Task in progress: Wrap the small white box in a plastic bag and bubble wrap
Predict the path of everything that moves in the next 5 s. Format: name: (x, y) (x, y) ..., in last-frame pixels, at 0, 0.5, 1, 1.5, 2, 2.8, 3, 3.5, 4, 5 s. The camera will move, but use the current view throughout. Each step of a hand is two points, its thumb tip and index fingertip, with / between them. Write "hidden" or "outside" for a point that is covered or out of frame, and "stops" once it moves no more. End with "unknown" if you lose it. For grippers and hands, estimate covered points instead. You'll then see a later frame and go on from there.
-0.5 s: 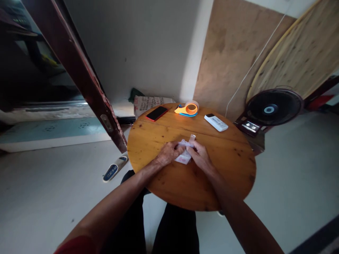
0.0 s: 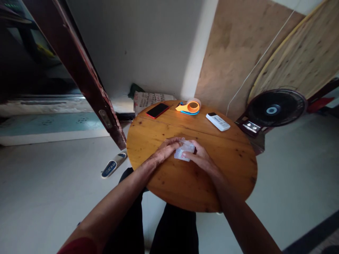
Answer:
left hand: (183, 144)/(186, 141) (186, 145)/(187, 140) (186, 144)/(184, 143) (188, 141)/(186, 141) (186, 142)/(186, 140) (190, 146)/(188, 139) (190, 147)/(190, 139) (190, 144)/(190, 144) (188, 144)/(189, 145) (186, 144)/(189, 143)
right hand: (183, 153)/(184, 144) (187, 149)/(188, 137) (188, 147)/(188, 137) (199, 141)/(199, 135) (196, 149)/(193, 143) (195, 141)/(194, 141) (193, 140)/(192, 142) (191, 145)/(189, 146) (190, 147)/(185, 144) (188, 150)/(185, 147)

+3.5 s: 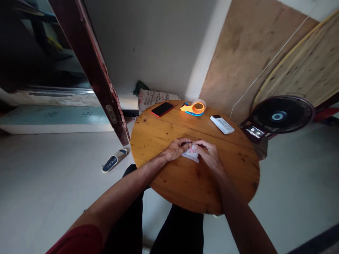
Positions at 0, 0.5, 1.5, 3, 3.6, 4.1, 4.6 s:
right hand: (196, 146)/(193, 147) (194, 148)/(189, 145) (192, 151)/(189, 147) (197, 149)/(195, 142) (196, 150)/(191, 146) (203, 145)/(201, 144) (197, 151)/(195, 148)

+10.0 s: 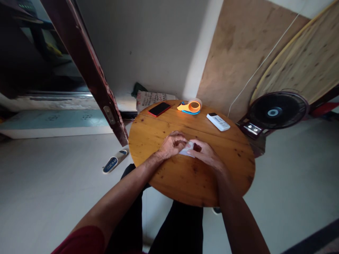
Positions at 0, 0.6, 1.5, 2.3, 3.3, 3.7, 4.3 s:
left hand: (185, 143)/(188, 143) (186, 147)/(189, 145) (189, 147)/(189, 144) (178, 140)/(181, 137) (181, 142)/(183, 142) stops

